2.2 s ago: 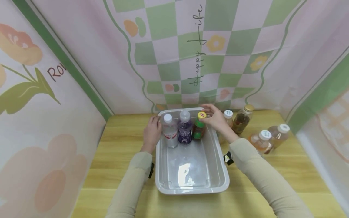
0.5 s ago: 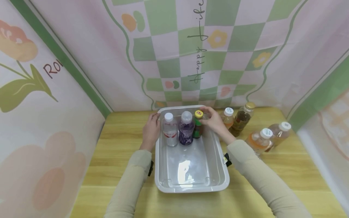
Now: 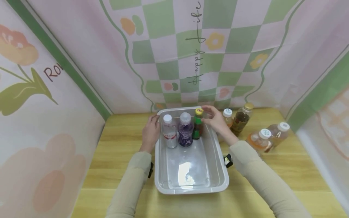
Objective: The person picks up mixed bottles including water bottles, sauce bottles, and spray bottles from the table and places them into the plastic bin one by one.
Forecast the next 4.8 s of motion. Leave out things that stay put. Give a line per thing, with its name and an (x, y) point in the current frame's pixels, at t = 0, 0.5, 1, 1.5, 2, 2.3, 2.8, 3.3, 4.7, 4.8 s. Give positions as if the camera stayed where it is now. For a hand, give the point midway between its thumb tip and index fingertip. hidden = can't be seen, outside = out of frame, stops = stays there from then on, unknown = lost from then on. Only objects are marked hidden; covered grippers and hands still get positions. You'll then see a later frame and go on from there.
orange drink bottle with white cap: (225, 121) (225, 121) (225, 121) (225, 121) (225, 121) (220, 127) (221, 126) (223, 117) (182, 140) (180, 142)
right hand: (210, 113) (220, 106) (243, 97) (238, 104) (234, 109) (232, 110) (236, 108) (244, 95) (197, 114) (193, 117)

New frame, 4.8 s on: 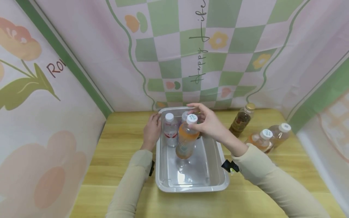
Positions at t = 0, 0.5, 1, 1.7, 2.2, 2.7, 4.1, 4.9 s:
orange drink bottle with white cap: (187, 138) (182, 142) (176, 143) (173, 140) stops
right hand: (196, 116) (186, 123) (181, 126) (178, 128) (178, 125) (178, 125) (204, 102) (250, 89)

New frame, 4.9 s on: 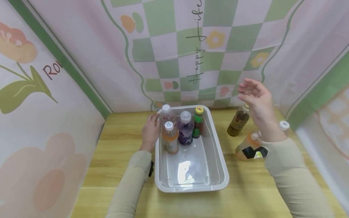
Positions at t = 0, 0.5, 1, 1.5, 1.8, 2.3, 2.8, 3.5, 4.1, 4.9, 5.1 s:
orange drink bottle with white cap: (249, 147) (249, 147) (249, 147) (249, 147) (249, 147) (251, 145) (250, 143) (246, 133) (246, 121) (223, 131) (218, 132)
right hand: (247, 88) (263, 90) (271, 96) (268, 106) (267, 113) (269, 124) (266, 123) (265, 113) (273, 97) (231, 103) (222, 105)

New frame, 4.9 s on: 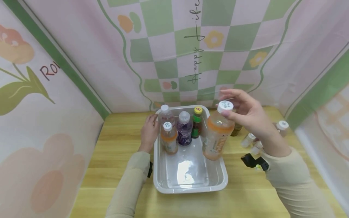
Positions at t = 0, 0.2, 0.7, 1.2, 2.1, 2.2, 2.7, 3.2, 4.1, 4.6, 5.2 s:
orange drink bottle with white cap: (218, 132) (214, 133) (199, 133) (195, 138) (189, 141) (189, 141) (187, 141) stops
right hand: (229, 103) (221, 105) (207, 113) (199, 122) (193, 124) (193, 124) (191, 125) (191, 126) (187, 129) (188, 128) (213, 106)

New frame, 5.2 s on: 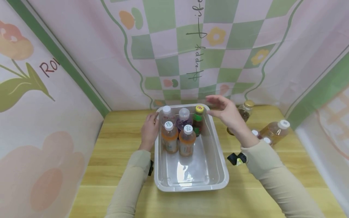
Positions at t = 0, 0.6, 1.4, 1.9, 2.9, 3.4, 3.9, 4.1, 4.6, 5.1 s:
glass bottle with gold cap: (243, 115) (243, 115) (243, 115) (240, 118) (238, 119) (239, 119) (239, 120) (239, 122) (239, 119) (240, 111)
right hand: (214, 105) (252, 93) (257, 97) (256, 102) (255, 103) (255, 103) (255, 103) (256, 104) (259, 98) (268, 84)

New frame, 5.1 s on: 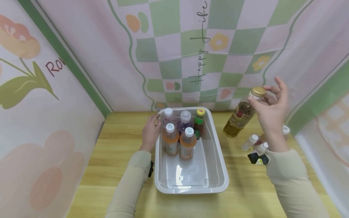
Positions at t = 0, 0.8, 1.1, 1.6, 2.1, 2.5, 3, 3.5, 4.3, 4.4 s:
glass bottle with gold cap: (242, 114) (224, 119) (216, 123) (210, 129) (206, 133) (204, 137) (203, 138) (202, 138) stops
right hand: (269, 89) (248, 92) (235, 98) (225, 108) (218, 116) (215, 121) (213, 124) (211, 124) (208, 123) (208, 123)

